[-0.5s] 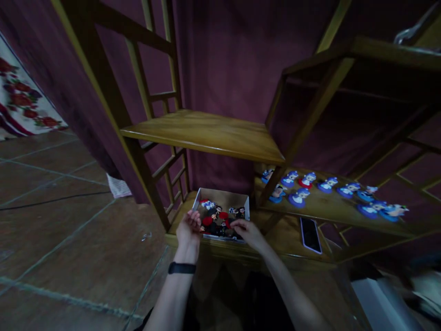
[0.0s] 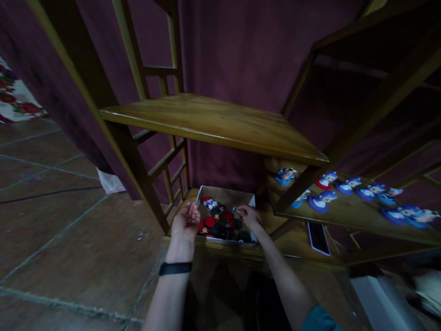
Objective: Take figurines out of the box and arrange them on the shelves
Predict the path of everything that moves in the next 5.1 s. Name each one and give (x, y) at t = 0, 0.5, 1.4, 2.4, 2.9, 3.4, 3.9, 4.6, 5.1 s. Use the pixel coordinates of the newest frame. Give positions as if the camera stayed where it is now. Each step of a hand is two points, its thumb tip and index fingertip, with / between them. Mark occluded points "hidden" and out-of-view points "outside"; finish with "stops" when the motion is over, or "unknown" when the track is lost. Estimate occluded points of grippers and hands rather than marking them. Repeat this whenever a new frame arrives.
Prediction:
purple and white figurine: (212, 204) (212, 204) (212, 204) (212, 204) (212, 204) (212, 204) (212, 204) (215, 205) (235, 210)
round purple figurine base: hidden hidden (220, 232) (220, 232) (219, 230) (223, 216) (203, 205) (197, 201) (225, 210)
left hand: (190, 209)/(189, 204) (187, 208)/(186, 203) (185, 207)/(185, 203) (190, 208)/(190, 203) (193, 207)/(193, 203) (208, 208)/(209, 205) (202, 206)/(201, 202) (196, 206)/(194, 201) (222, 210)/(221, 206)
right hand: (241, 211)/(236, 210) (236, 227)/(228, 230) (238, 219)/(231, 222) (224, 234)/(227, 231) (222, 235)/(225, 227) (225, 214)/(228, 212) (233, 205)/(231, 206) (214, 207)/(215, 205) (236, 212)/(234, 208)

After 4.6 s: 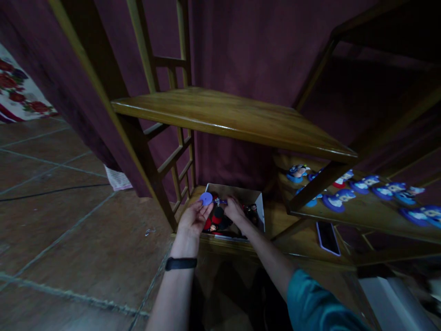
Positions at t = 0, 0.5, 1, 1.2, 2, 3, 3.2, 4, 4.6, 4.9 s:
purple and white figurine: (223, 202) (246, 208) (247, 207) (246, 208) stops
round purple figurine base: (206, 199) (234, 207) stops
left hand: (204, 203)/(202, 198) (231, 207)/(229, 204) (241, 208)/(238, 205) (241, 210)/(237, 205) (237, 211)/(236, 206) (236, 213)/(238, 206) (237, 213)/(240, 206) (237, 207)/(234, 205) stops
right hand: (221, 205)/(222, 202) (245, 210)/(243, 205) (245, 210)/(243, 204) (244, 210)/(242, 205) (242, 212)/(240, 206) (242, 212)/(240, 207) (243, 212)/(241, 207) (244, 209)/(243, 203) (244, 209)/(242, 204) (243, 211)/(240, 206)

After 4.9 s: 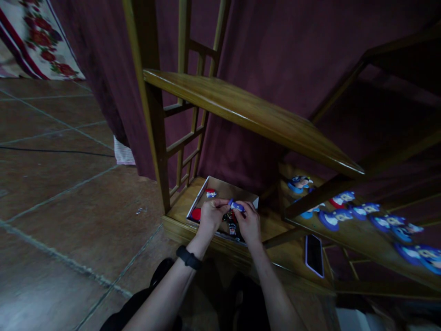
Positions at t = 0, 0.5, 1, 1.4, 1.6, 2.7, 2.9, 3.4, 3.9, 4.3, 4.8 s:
purple and white figurine: (238, 207) (240, 207) (240, 206) (230, 199) (232, 201) (233, 202) (231, 199) (242, 203) (243, 204) (239, 206) (234, 202)

